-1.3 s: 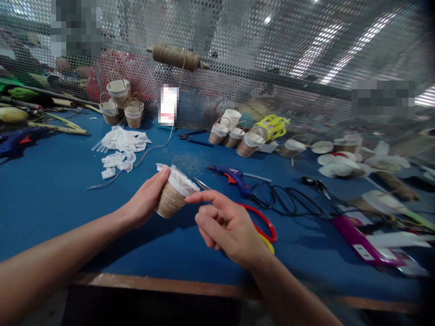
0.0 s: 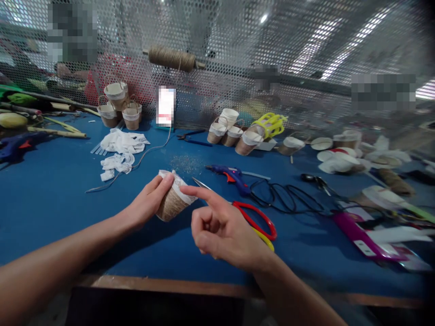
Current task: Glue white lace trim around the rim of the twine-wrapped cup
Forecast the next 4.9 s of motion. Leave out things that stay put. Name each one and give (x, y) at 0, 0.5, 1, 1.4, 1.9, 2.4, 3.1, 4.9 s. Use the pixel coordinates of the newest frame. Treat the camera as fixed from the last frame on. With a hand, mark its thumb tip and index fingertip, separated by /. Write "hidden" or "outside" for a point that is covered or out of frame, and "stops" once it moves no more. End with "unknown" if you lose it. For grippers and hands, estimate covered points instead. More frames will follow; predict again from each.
twine-wrapped cup with white lace trim: (175, 197) (173, 196) (172, 196) (179, 194) (178, 197) (181, 199) (171, 182) (170, 183)
blue hot glue gun: (231, 175) (231, 175) (231, 175) (231, 175) (231, 175) (231, 175) (233, 174) (246, 193)
left hand: (175, 173)/(179, 188) (170, 166)/(187, 189) (168, 164)/(187, 192) (182, 188)/(177, 175) (187, 202)/(179, 175) (186, 214)/(183, 177) (172, 192)/(175, 159) (172, 193)/(176, 169)
right hand: (186, 234)/(177, 188) (186, 244)/(171, 197) (195, 222)/(184, 203) (184, 213)/(189, 196) (187, 210)/(187, 211) (192, 207)/(189, 207) (235, 171)/(239, 176) (221, 206)/(223, 207)

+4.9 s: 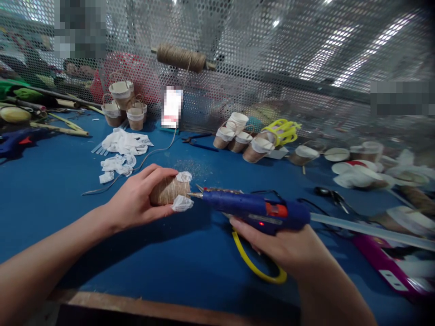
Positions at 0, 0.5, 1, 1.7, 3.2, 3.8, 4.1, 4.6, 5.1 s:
twine-wrapped cup with white lace trim: (171, 191) (170, 193) (172, 198) (171, 193) (171, 194) (174, 200) (171, 194) (174, 202) (173, 196)
blue hot glue gun: (258, 210) (259, 209) (259, 207) (262, 212) (263, 212) (262, 208) (257, 212) (261, 208) (269, 180)
left hand: (172, 203)/(178, 176) (174, 203)/(178, 177) (175, 208)/(181, 181) (175, 206)/(177, 178) (177, 209)/(179, 179) (178, 212)/(182, 183) (177, 206)/(178, 178) (178, 215)/(184, 185) (177, 207)/(181, 180)

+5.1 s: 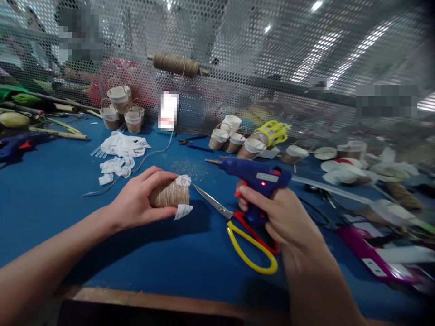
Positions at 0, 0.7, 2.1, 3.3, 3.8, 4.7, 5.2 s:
twine-wrapped cup with white lace trim: (171, 195) (172, 197) (170, 203) (166, 209) (165, 208) (175, 205) (176, 203)
blue hot glue gun: (257, 177) (227, 179) (231, 184) stops
left hand: (175, 205)/(178, 179) (175, 208)/(180, 179) (173, 209)/(184, 210) (176, 191)/(170, 188) (177, 194)/(181, 192) (181, 200)/(181, 183) (187, 214)/(182, 182)
right hand: (236, 186)/(237, 193) (227, 178)/(233, 190) (182, 222)/(180, 219) (179, 227)/(181, 231) (177, 229)/(178, 221) (188, 207)/(185, 215) (189, 206)/(186, 214)

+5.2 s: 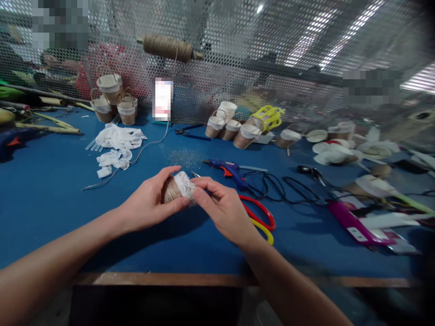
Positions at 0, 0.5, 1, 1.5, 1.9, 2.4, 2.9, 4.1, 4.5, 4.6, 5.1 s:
twine-wrapped cup with white lace trim: (178, 189) (178, 197) (179, 189) (182, 192) (182, 196) (183, 188) (183, 189) (175, 192) (173, 186) (174, 185) (172, 182)
blue hot glue gun: (228, 168) (228, 168) (228, 168) (228, 168) (228, 168) (228, 168) (228, 168) (226, 169) (240, 153) (243, 156) (247, 179)
left hand: (189, 198)/(182, 170) (188, 192)/(183, 176) (191, 198)/(180, 169) (192, 208)/(181, 170) (195, 203)/(188, 183) (193, 211)/(182, 168) (193, 213)/(186, 176) (182, 178)/(182, 180) (177, 173)/(176, 173) (177, 171)/(177, 174) (182, 178)/(175, 174)
right hand: (191, 191)/(189, 198) (195, 186)/(191, 190) (194, 186)/(190, 190) (192, 188)/(193, 195) (199, 189)/(194, 191) (199, 195)/(201, 177) (189, 198)/(195, 198) (225, 171)/(226, 171) (229, 168)/(231, 170) (228, 171)/(223, 171) (220, 188)/(220, 191)

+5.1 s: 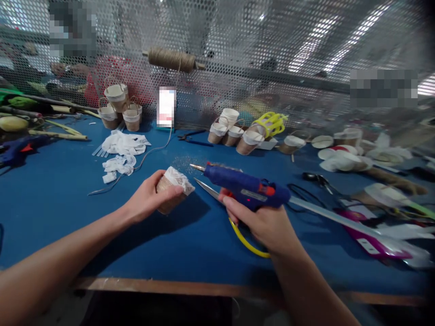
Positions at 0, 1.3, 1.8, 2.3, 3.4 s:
twine-wrapped cup with white lace trim: (174, 189) (170, 179) stops
blue hot glue gun: (248, 188) (234, 199) (233, 200) hidden (231, 205)
left hand: (184, 186)/(177, 181) (182, 185)/(169, 172) (181, 186)/(168, 172) (181, 186)/(169, 171) (181, 190)/(167, 167)
right hand: (222, 196)/(221, 199) (217, 205)/(226, 213) (219, 204)/(218, 210) unknown

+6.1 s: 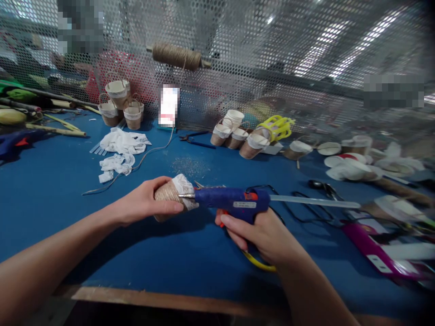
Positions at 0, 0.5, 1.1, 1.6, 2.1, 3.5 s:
twine-wrapped cup with white lace trim: (174, 197) (174, 193) (174, 195) (177, 191) stops
blue hot glue gun: (236, 202) (233, 200) (237, 199) (236, 195) (227, 195) (243, 200)
left hand: (186, 205)/(182, 189) (185, 208)/(180, 185) (186, 205)/(181, 188) (186, 197)/(182, 184) (187, 194)/(182, 179) (179, 210)/(179, 172)
right hand: (218, 215)/(221, 222) (217, 213)/(218, 220) (218, 210)/(216, 219) (218, 202)/(214, 211) (210, 203)/(206, 213) (222, 211)/(219, 205)

